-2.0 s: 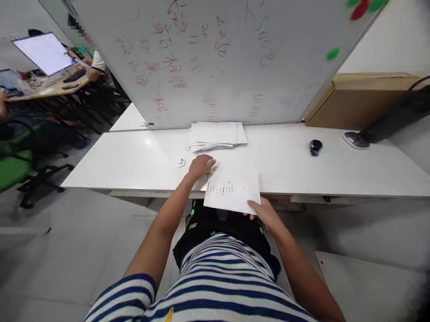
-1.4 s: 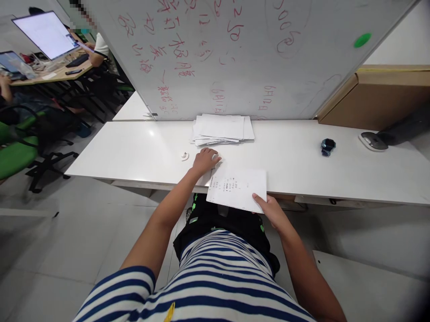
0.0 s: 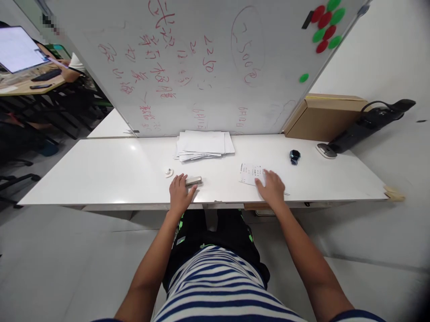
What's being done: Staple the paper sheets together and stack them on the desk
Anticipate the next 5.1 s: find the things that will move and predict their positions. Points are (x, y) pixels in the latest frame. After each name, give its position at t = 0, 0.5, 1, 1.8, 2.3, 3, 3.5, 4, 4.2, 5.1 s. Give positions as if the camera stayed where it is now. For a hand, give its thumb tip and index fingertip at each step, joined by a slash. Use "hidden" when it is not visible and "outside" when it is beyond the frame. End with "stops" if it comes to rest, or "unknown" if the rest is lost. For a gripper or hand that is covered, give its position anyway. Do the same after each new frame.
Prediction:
white stapler: (193, 182) (194, 181) (194, 181) (188, 181) (189, 181) (173, 180) (173, 180) (172, 180) stops
printed paper set: (262, 177) (258, 160) (257, 165) (213, 188) (214, 190) (218, 187) stops
white paper set: hidden hidden hidden hidden hidden hidden hidden (203, 142) (203, 142) (191, 131)
left hand: (195, 186)/(188, 175) (194, 184)/(190, 176) (194, 185)/(191, 177) (188, 185)/(186, 180) (187, 185)/(184, 180) (172, 183)/(171, 178) (171, 185)/(171, 178) (170, 184)/(170, 178) (170, 184)/(169, 179) (170, 187)/(166, 179)
right hand: (258, 178)/(266, 169) (251, 165)/(254, 161) (249, 170)/(253, 165) (207, 195)/(212, 186) (219, 195)/(223, 184) (227, 181)/(227, 175) (217, 156)/(215, 157) (217, 150)/(215, 149) (222, 151)/(218, 152) (233, 130)/(229, 124)

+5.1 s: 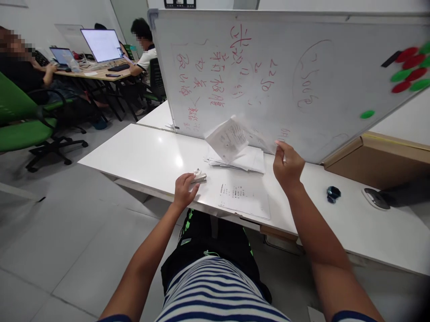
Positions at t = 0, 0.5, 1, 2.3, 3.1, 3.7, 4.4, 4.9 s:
printed paper set: (244, 197) (244, 197) (244, 197) (244, 197) (244, 197) (235, 199) (226, 153) (218, 155)
large pile of white paper: (239, 159) (239, 159) (239, 159) (242, 156) (283, 167) stops
white paper set: (235, 139) (253, 177) (240, 193) (180, 208) (196, 204) (178, 210) (178, 214) (192, 224)
left hand: (198, 184)/(196, 176) (221, 167)/(217, 154) (228, 209)/(227, 189) (170, 206)/(174, 203) (180, 201)/(186, 198) (162, 207)/(169, 198) (164, 211)/(169, 207) (184, 215)/(191, 215)
right hand: (281, 149)/(276, 141) (285, 187)/(279, 185) (276, 194)/(272, 190) (209, 160)/(208, 156) (247, 174)/(246, 164) (227, 217)/(231, 196) (229, 158)/(226, 151) (228, 173)/(224, 169)

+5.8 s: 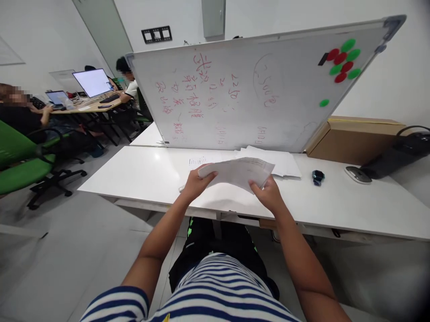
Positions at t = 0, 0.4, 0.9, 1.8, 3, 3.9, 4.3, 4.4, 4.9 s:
white stapler: (191, 186) (191, 186) (191, 186) (197, 189) (211, 189) (211, 193) stops
white paper set: (236, 172) (234, 185) (228, 193) (236, 202) (239, 215) stops
left hand: (217, 174)/(215, 167) (222, 185)/(222, 185) (218, 190)/(219, 194) (201, 188)/(200, 186) (216, 192)/(214, 187) (211, 175)/(213, 175) (219, 179)/(217, 178) (220, 181)/(216, 178) (221, 184)/(218, 180)
right hand: (251, 183)/(254, 174) (243, 190)/(241, 187) (243, 203)/(239, 191) (253, 211)/(250, 206) (256, 228)/(255, 224) (256, 226)/(255, 223) (253, 230)/(252, 227) stops

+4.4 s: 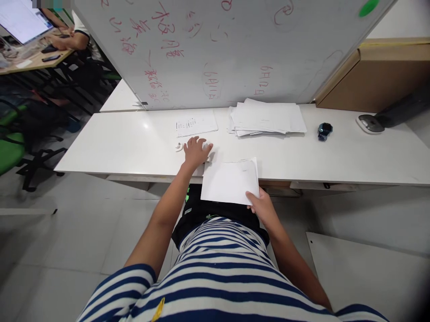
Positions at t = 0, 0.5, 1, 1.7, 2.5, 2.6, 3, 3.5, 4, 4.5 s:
white paper set: (230, 182) (232, 181) (233, 181) (233, 181) (233, 179) (233, 181) (234, 179) (264, 158) (241, 156) (201, 116)
left hand: (210, 145)/(206, 142) (212, 148)/(208, 144) (211, 147)/(207, 143) (211, 147)/(207, 142) (214, 147)/(210, 140) (213, 147)/(210, 139) (209, 141)/(209, 142) (199, 162)/(198, 155) stops
right hand: (247, 192)/(246, 190) (248, 192)/(248, 189) (249, 192)/(248, 190) (248, 192)/(248, 190) (248, 192)/(247, 191) (248, 192)/(247, 190) (250, 189)/(250, 188) (273, 180)/(275, 189) (254, 170)/(255, 175) (219, 125)/(220, 127)

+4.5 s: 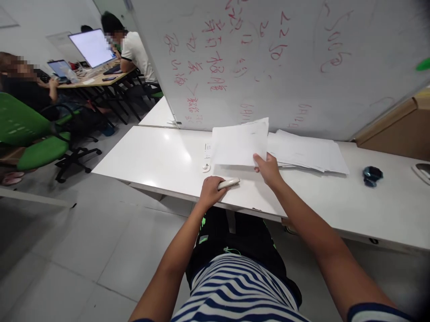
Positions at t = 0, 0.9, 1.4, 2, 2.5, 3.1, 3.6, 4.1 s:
white stapler: (228, 183) (228, 184) (228, 183) (228, 183) (228, 182) (228, 182) (222, 178) (220, 177)
white paper set: (240, 145) (223, 148) stops
white paper set: hidden hidden hidden (293, 147) (292, 148) (296, 140) (319, 118) (354, 137)
left hand: (228, 188)/(226, 183) (228, 188)/(227, 182) (227, 187)/(228, 180) (228, 187)/(228, 180) (228, 187)/(228, 180) (228, 187)/(227, 180) (222, 183)/(220, 177) (251, 199)/(237, 174)
right hand: (255, 155)/(254, 155) (262, 152)/(261, 146) (288, 160)/(297, 157) (299, 159)/(298, 160) (292, 161)/(291, 161) (314, 149)/(314, 148) (369, 142)/(368, 137) (415, 182)/(416, 172)

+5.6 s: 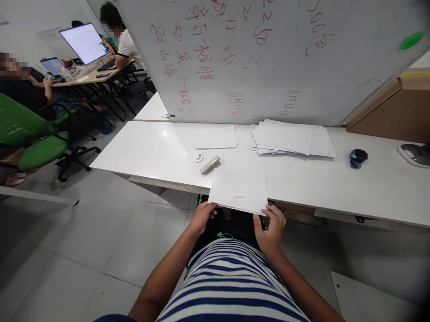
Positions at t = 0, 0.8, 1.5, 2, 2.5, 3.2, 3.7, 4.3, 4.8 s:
white paper set: (238, 190) (251, 198) (253, 198) (253, 202) (253, 201) (254, 195) (253, 173) (247, 177) (262, 191)
left hand: (217, 202)/(220, 205) (252, 217)/(253, 191) (257, 204)/(254, 196) (213, 164)/(212, 168) (221, 176)/(219, 171) (227, 188)/(223, 178) (239, 170)/(239, 172) (234, 174)/(235, 178) (217, 165)/(215, 156)
right hand: (258, 215)/(262, 208) (265, 211)/(263, 211) (282, 209)/(267, 206) (272, 214)/(267, 209) (274, 212)/(267, 209) (277, 203)/(273, 197) (262, 177)/(262, 174) (263, 182)/(260, 180) (275, 203)/(275, 203)

